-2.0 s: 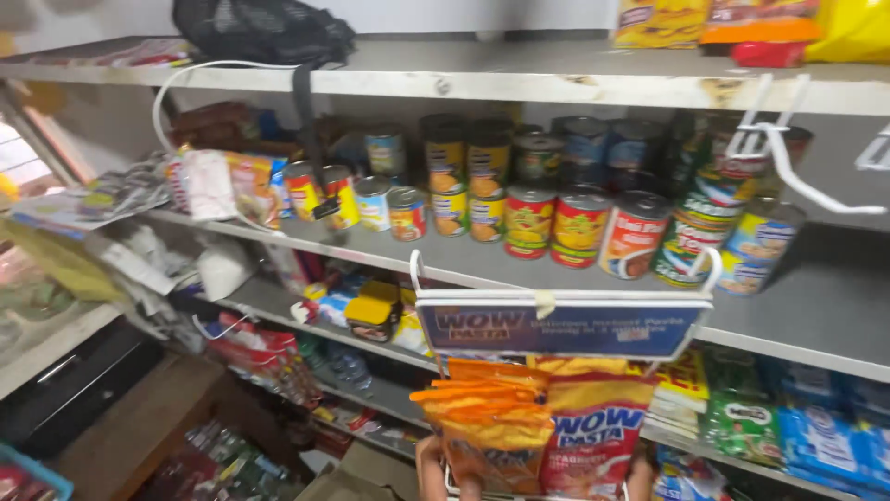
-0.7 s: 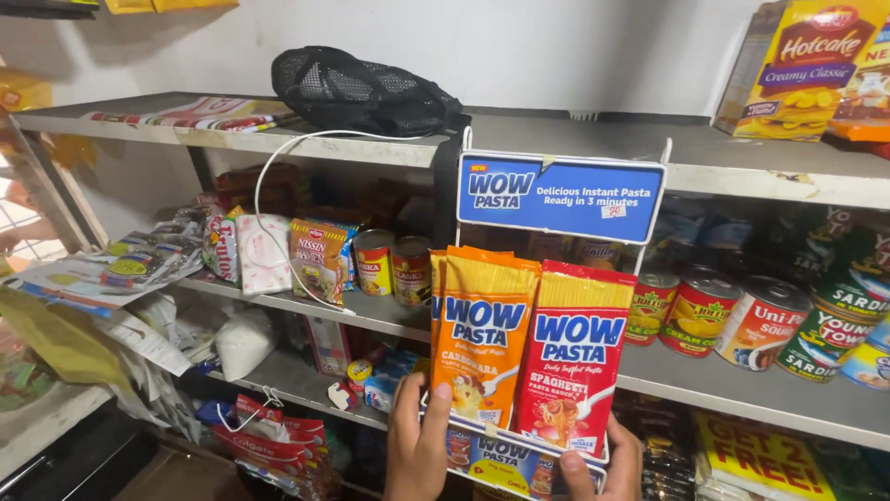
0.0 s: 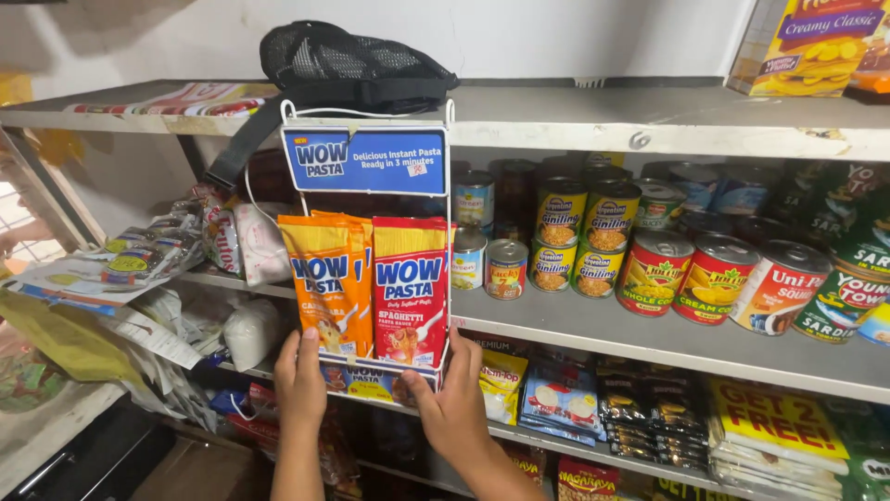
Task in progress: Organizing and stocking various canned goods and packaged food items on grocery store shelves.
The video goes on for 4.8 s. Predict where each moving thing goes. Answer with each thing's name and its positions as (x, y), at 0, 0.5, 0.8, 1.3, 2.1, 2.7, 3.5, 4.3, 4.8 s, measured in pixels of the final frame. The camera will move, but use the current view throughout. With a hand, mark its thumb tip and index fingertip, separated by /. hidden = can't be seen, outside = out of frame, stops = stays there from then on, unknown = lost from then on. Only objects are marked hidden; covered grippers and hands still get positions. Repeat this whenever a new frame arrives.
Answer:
WOW Pasta wire display rack with packets: (369, 257) (646, 369) (646, 369) (646, 369) (646, 369) (646, 369) (646, 369) hidden hidden
small blue and yellow Cow Bell can: (879, 323) (879, 323) (879, 323) (879, 323) (882, 343) outside outside outside outside
left hand: (309, 330)/(325, 337) (362, 385)/(308, 387) (643, 441)/(628, 412) outside outside outside outside outside outside
right hand: (409, 371)/(454, 325) (467, 429)/(478, 385) (676, 454)/(682, 432) outside outside outside outside outside outside

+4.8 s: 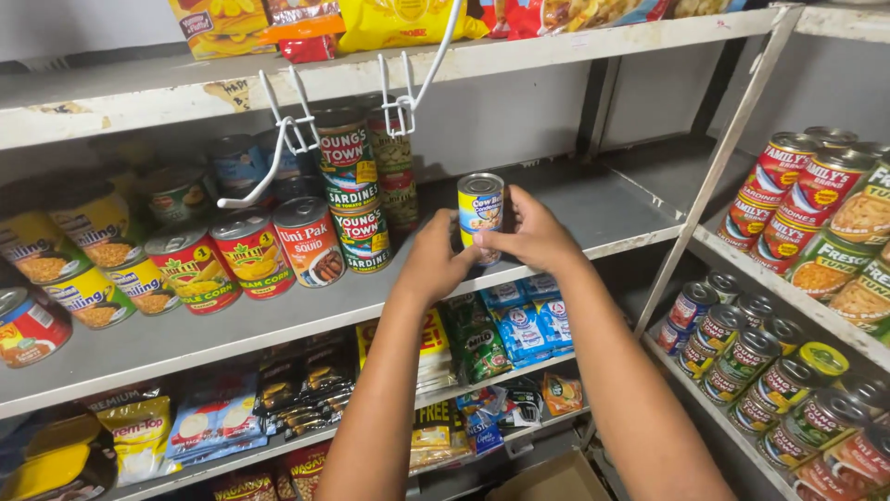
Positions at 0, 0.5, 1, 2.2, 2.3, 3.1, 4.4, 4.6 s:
small blue and yellow Cow Bell can: (480, 202) (506, 193) (612, 184) (670, 166) (672, 163) (670, 170) stops
small blue and yellow Cow Bell can: (483, 245) (480, 239) (536, 224) (662, 208) stops
left hand: (481, 248)/(460, 217) (487, 249)/(463, 220) (548, 232)/(522, 209) (644, 204)/(638, 182) (646, 204)/(641, 182) (641, 211)/(646, 183) (323, 257)/(310, 249) (321, 259)/(307, 248)
right hand: (478, 236)/(480, 201) (499, 217)/(508, 185) (604, 209)/(624, 180) (649, 189)/(694, 178) (653, 187)/(693, 177) (657, 208)/(692, 201) (338, 246)/(353, 188) (347, 250)/(359, 206)

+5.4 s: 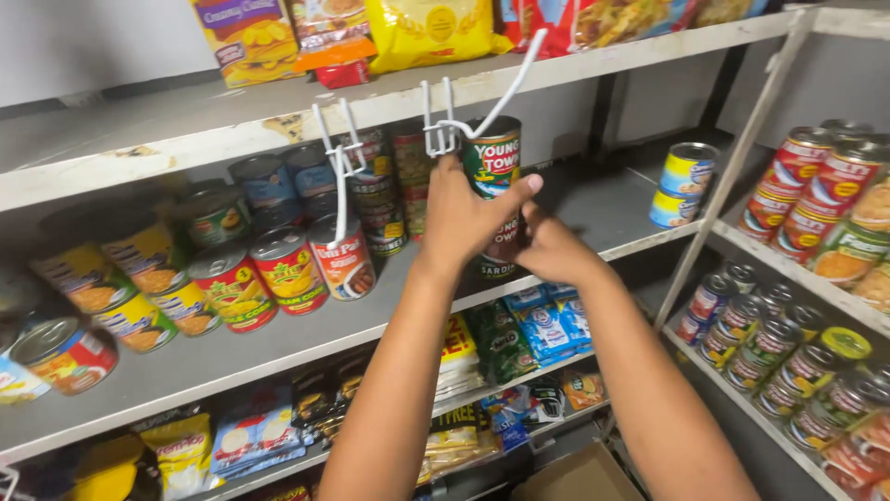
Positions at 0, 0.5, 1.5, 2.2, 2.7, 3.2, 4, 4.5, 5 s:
green Young's Town sardines can: (492, 160) (604, 138) (555, 172) (595, 197) (590, 192) (573, 173) (594, 164) stops
green Young's Town sardines can: (501, 244) (613, 215) (646, 185) stops
left hand: (527, 183)/(468, 156) (648, 162)/(595, 133) (600, 176)/(555, 154) (637, 227)/(593, 187) (631, 222)/(589, 186) (605, 198)/(564, 169) (603, 195)/(589, 160) stops
right hand: (493, 250)/(494, 206) (611, 221)/(608, 186) (628, 208)/(677, 174) (638, 216)/(673, 189) (633, 215)/(669, 190) (634, 215)/(668, 188) (629, 212)/(666, 191) (623, 208)/(666, 189) (624, 207)/(664, 187)

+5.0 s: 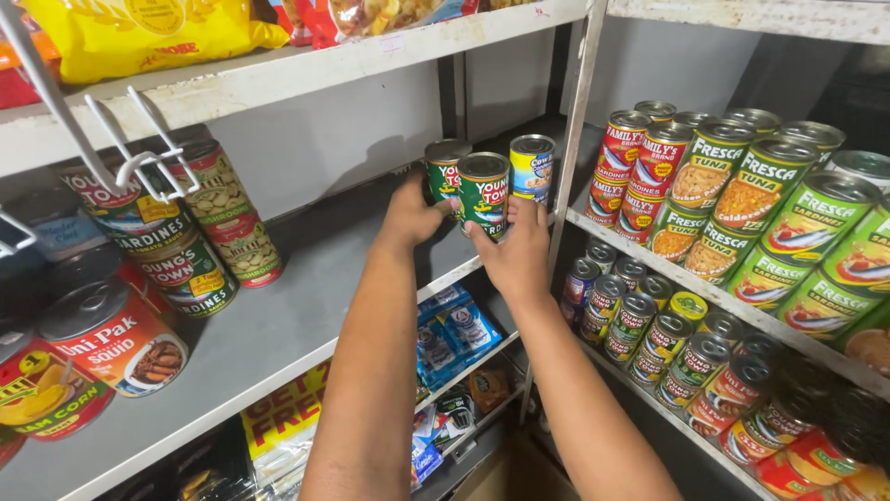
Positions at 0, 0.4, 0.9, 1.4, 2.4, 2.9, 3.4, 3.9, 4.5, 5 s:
green Young's Town sardines can: (445, 173) (448, 176) (435, 165) (480, 121) (482, 124) (485, 126) stops
green Young's Town sardines can: (484, 193) (486, 197) (484, 194) (483, 202) (488, 205) stops
green Young's Town sardines can: (132, 209) (132, 209) (132, 209) (132, 209) (132, 209) (132, 209) (132, 209) (132, 209) (126, 225) (96, 238)
left hand: (456, 207)/(434, 174) (459, 208)/(436, 175) (443, 191)/(422, 162) (483, 155)/(462, 129) (490, 167)/(465, 132) (497, 178)/(475, 143) (480, 204)/(429, 161) (239, 322)/(230, 307) (191, 332)/(168, 319) (170, 339)/(127, 325)
right hand: (469, 225)/(505, 198) (472, 225)/(509, 203) (473, 224)/(509, 201) (476, 227)/(514, 200) (477, 226)/(513, 200) (475, 226)/(512, 200) (472, 236)/(513, 215) (242, 285)/(254, 240) (102, 249)/(132, 184) (98, 263)/(100, 202)

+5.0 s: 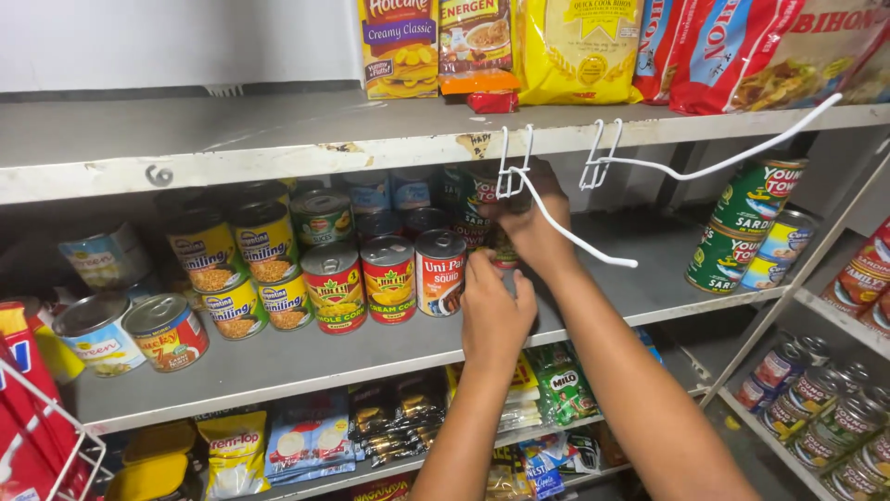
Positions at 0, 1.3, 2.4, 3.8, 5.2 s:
green Young's Town sardines can: (489, 195) (654, 231) (692, 223) (687, 232) (687, 232)
green Young's Town sardines can: (498, 250) (498, 250) (498, 250) (522, 256) (707, 168)
left hand: (517, 274)/(492, 256) (662, 255)/(639, 222) (696, 252)/(676, 215) (551, 249)/(560, 225) (720, 170)/(701, 142)
right hand: (482, 211)/(503, 172) (693, 271)/(699, 273) (708, 280)/(707, 281) (538, 268)/(549, 247) (681, 264)/(689, 269)

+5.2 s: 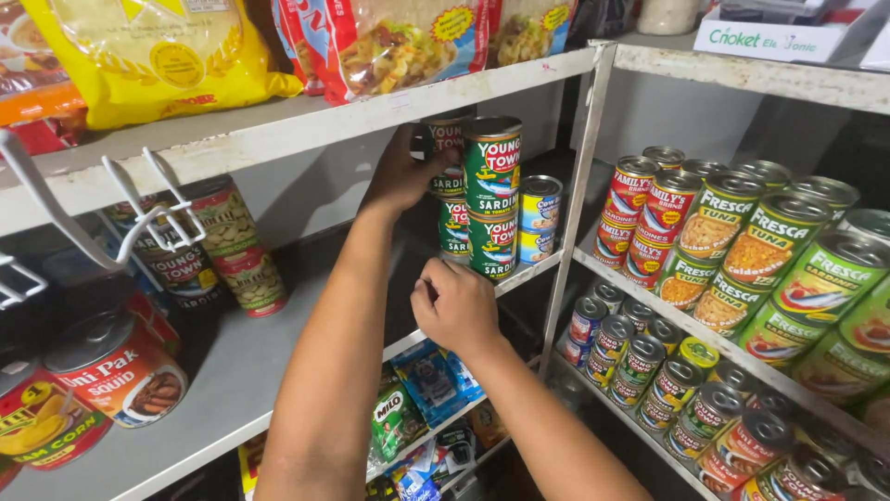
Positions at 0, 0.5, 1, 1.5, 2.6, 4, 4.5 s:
left hand: (455, 154)/(434, 123) (451, 181)/(449, 162) (458, 187)/(456, 158) (457, 195)/(454, 167) (458, 204)/(455, 169) (463, 203)/(451, 165) (464, 207)/(419, 162)
right hand: (421, 284)/(431, 287) (423, 282)/(432, 285) (435, 275)/(444, 266) (505, 105)/(500, 106) (481, 112)/(468, 116) (468, 214)/(532, 122) (460, 226)/(532, 139)

